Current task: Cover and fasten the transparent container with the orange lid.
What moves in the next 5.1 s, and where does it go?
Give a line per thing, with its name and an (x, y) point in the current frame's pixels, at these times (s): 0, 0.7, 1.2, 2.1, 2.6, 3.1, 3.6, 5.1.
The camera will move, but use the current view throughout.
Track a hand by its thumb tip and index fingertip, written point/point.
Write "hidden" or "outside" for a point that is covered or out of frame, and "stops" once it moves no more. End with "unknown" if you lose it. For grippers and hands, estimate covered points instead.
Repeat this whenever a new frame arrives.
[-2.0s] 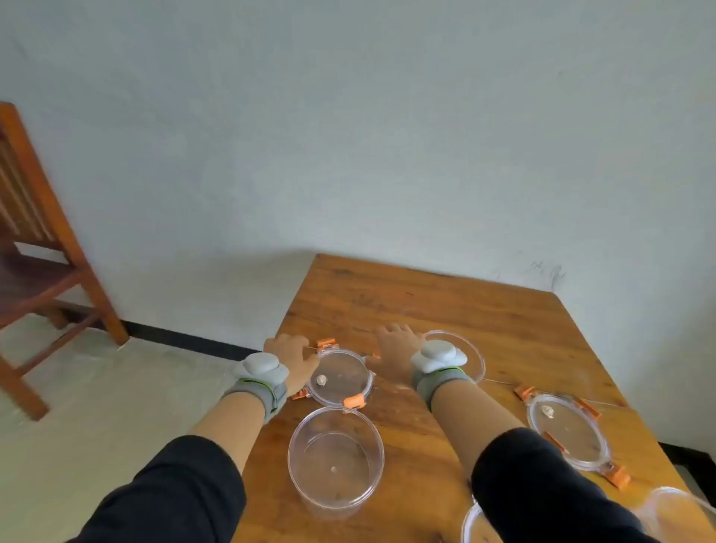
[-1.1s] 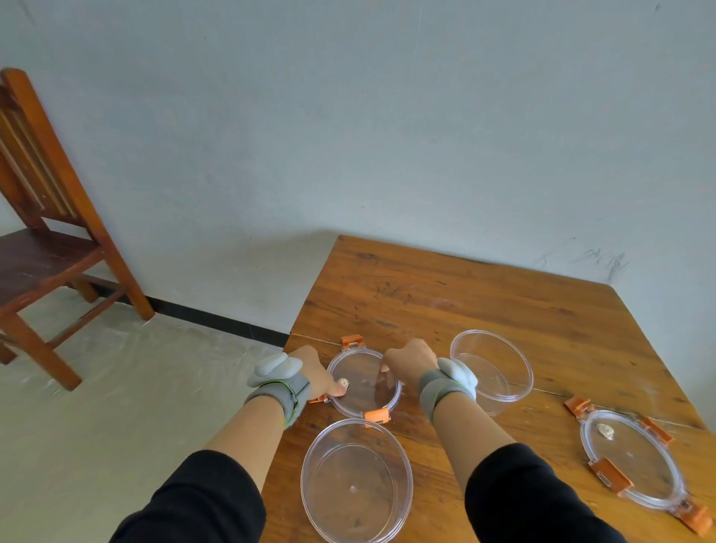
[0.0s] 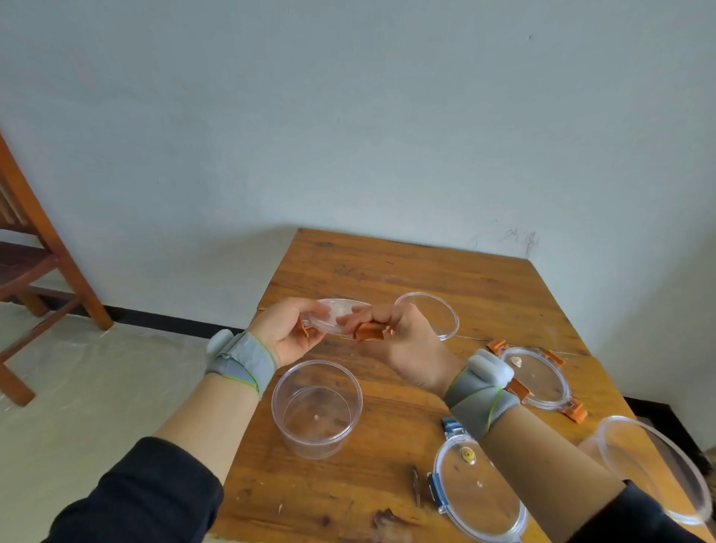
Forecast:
clear round lid with orange clips: (341, 317) (321, 384) (310, 400) (346, 380) (350, 376) (352, 379) (349, 378) (375, 362)
transparent round container: (317, 411) (317, 411) (311, 420) (345, 399) (347, 395) (350, 399) (348, 397) (371, 381)
left hand: (331, 314)/(333, 304) (313, 350)/(320, 341) (299, 356)/(291, 337) (328, 341)/(334, 358) (333, 340)/(332, 366) (335, 341)/(337, 353) (320, 359)/(304, 390) (346, 342)/(349, 348)
right hand: (356, 345)/(343, 337) (354, 334)/(362, 372) (338, 347)/(352, 388) (374, 336)/(385, 371) (371, 353)/(383, 379) (376, 355)/(381, 379) (382, 360)/(394, 377) (395, 353)/(414, 386)

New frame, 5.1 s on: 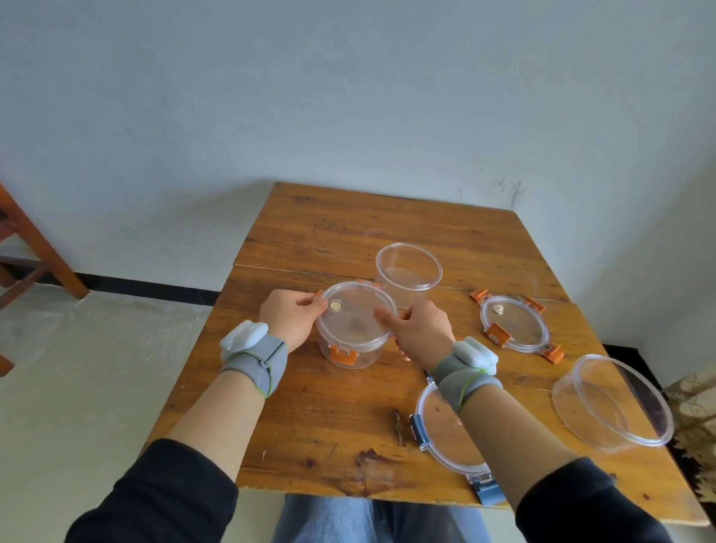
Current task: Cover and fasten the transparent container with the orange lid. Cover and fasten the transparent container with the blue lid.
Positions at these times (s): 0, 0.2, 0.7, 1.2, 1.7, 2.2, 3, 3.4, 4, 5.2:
clear round lid with orange clips: (356, 313) (355, 314) (356, 312) (352, 311) (348, 308) (347, 308) (297, 240) (303, 236) stops
transparent round container: (354, 334) (353, 334) (354, 331) (350, 330) (346, 327) (344, 327) (296, 254) (302, 250) stops
clear round lid with blue clips: (454, 428) (454, 428) (454, 428) (454, 428) (454, 428) (454, 428) hidden hidden (477, 419) (463, 161)
left hand: (326, 294)/(329, 300) (323, 294)/(320, 313) (322, 297)/(324, 313) (311, 297)/(318, 295) (325, 291)/(312, 301) (321, 295)/(309, 296) (272, 238)/(272, 237) (276, 226)/(277, 235) (454, 377)/(431, 358) (425, 185)/(427, 178)
right hand: (376, 304)/(397, 336) (384, 306)/(394, 330) (386, 306)/(391, 329) (379, 302)/(384, 323) (374, 298)/(380, 321) (372, 295)/(381, 319) (325, 239)/(323, 246) (330, 236)/(337, 254) (467, 362)/(470, 359) (480, 205)/(456, 240)

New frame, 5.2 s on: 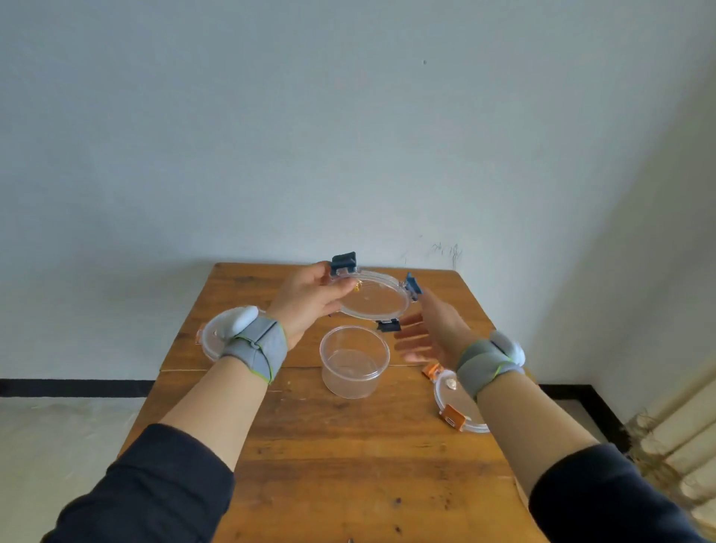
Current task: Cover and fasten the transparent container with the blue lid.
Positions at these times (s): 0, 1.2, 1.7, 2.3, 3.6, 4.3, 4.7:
clear round lid with blue clips: (373, 296) (357, 351) (356, 380) (351, 418) (347, 441) stops
transparent round container: (354, 362) (354, 362) (353, 402) (350, 440) (346, 464) stops
left hand: (356, 283)/(357, 275) (316, 372)/(341, 332) (316, 382)/(334, 361) (327, 438)/(322, 375) (316, 401)/(292, 411) (314, 412)/(292, 408) (314, 412)/(287, 442)
right hand: (415, 293)/(397, 328) (376, 339)/(386, 323) (373, 363)/(378, 342) (369, 397)/(372, 370) (368, 405)/(388, 401) (376, 431)/(398, 442) (378, 433)/(402, 456)

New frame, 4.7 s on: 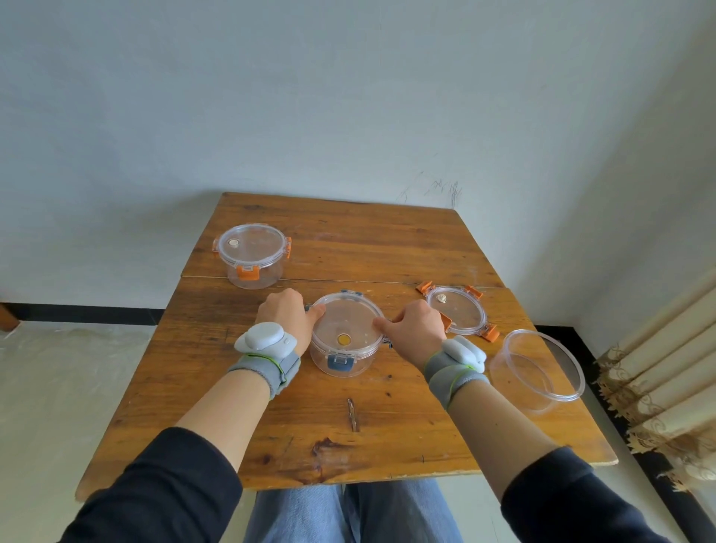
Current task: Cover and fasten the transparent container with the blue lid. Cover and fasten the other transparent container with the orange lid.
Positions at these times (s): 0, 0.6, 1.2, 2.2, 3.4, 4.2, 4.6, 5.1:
clear round lid with blue clips: (347, 324) (350, 312) (351, 312) (353, 289) (332, 248) stops
transparent round container: (345, 343) (347, 330) (350, 331) (351, 307) (330, 265) stops
clear round lid with orange clips: (455, 310) (455, 310) (455, 310) (455, 310) (455, 310) (459, 294) (491, 266) (574, 317)
left hand: (320, 301)/(298, 323) (328, 295)/(322, 277) (320, 314)/(320, 315) (322, 280)/(322, 281) (344, 301)/(349, 298) (428, 311)/(439, 308) (449, 251)/(470, 281) (531, 301)/(535, 302)
right hand: (375, 319)/(394, 337) (364, 331)/(383, 348) (376, 303)/(380, 313) (380, 291)/(383, 296) (398, 258)/(404, 263) (472, 297)/(473, 298) (508, 269)/(501, 265) (622, 331)/(591, 308)

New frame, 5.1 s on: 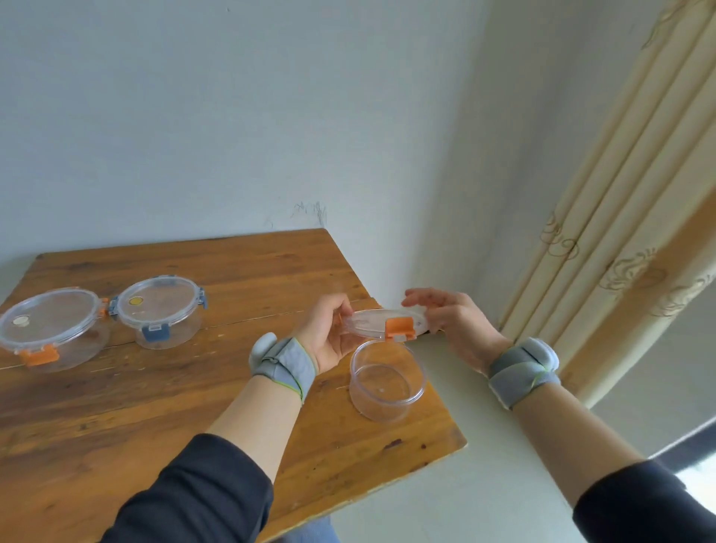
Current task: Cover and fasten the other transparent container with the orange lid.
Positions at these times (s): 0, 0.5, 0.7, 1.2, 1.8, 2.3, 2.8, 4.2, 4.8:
clear round lid with orange clips: (386, 324) (398, 349) (397, 361) (390, 368) (387, 370) (336, 378) (291, 354) (293, 355) (283, 354)
transparent round container: (386, 381) (386, 381) (386, 381) (383, 387) (382, 389) (335, 399) (295, 373) (297, 375) (287, 373)
left hand: (354, 315)/(352, 317) (364, 334)/(366, 329) (367, 341)/(361, 363) (361, 353)/(350, 351) (358, 357)/(353, 360) (310, 383)/(314, 379) (277, 375)/(272, 368) (258, 339)/(250, 336) (256, 346)/(253, 350)
right hand: (427, 327)/(402, 311) (419, 338)/(415, 334) (421, 348)/(417, 344) (412, 346)/(411, 343) (409, 350)/(409, 348) (349, 341)/(350, 356) (311, 327)/(329, 353) (327, 346)/(334, 358) (311, 324)/(326, 330)

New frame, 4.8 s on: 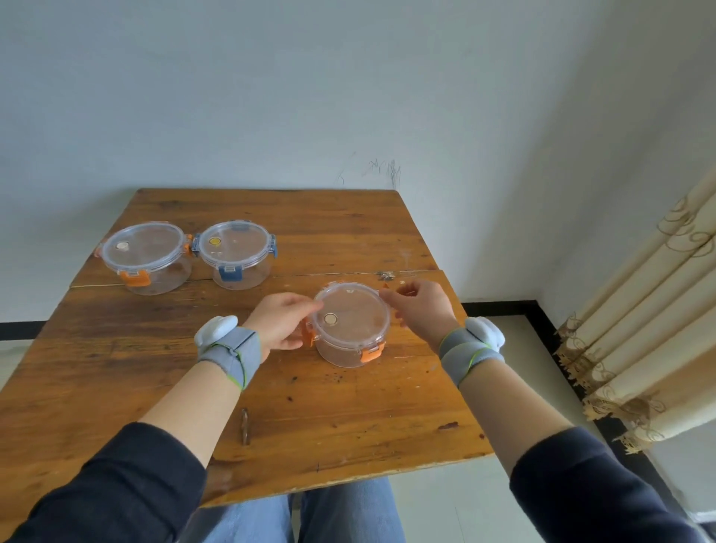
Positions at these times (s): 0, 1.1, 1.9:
clear round lid with orange clips: (350, 315) (351, 306) (328, 245)
transparent round container: (349, 334) (350, 325) (327, 260)
left hand: (322, 301)/(319, 305) (321, 298)/(314, 310) (313, 244)/(307, 260)
right hand: (379, 288)/(393, 297) (387, 297)/(391, 305) (356, 238)/(356, 245)

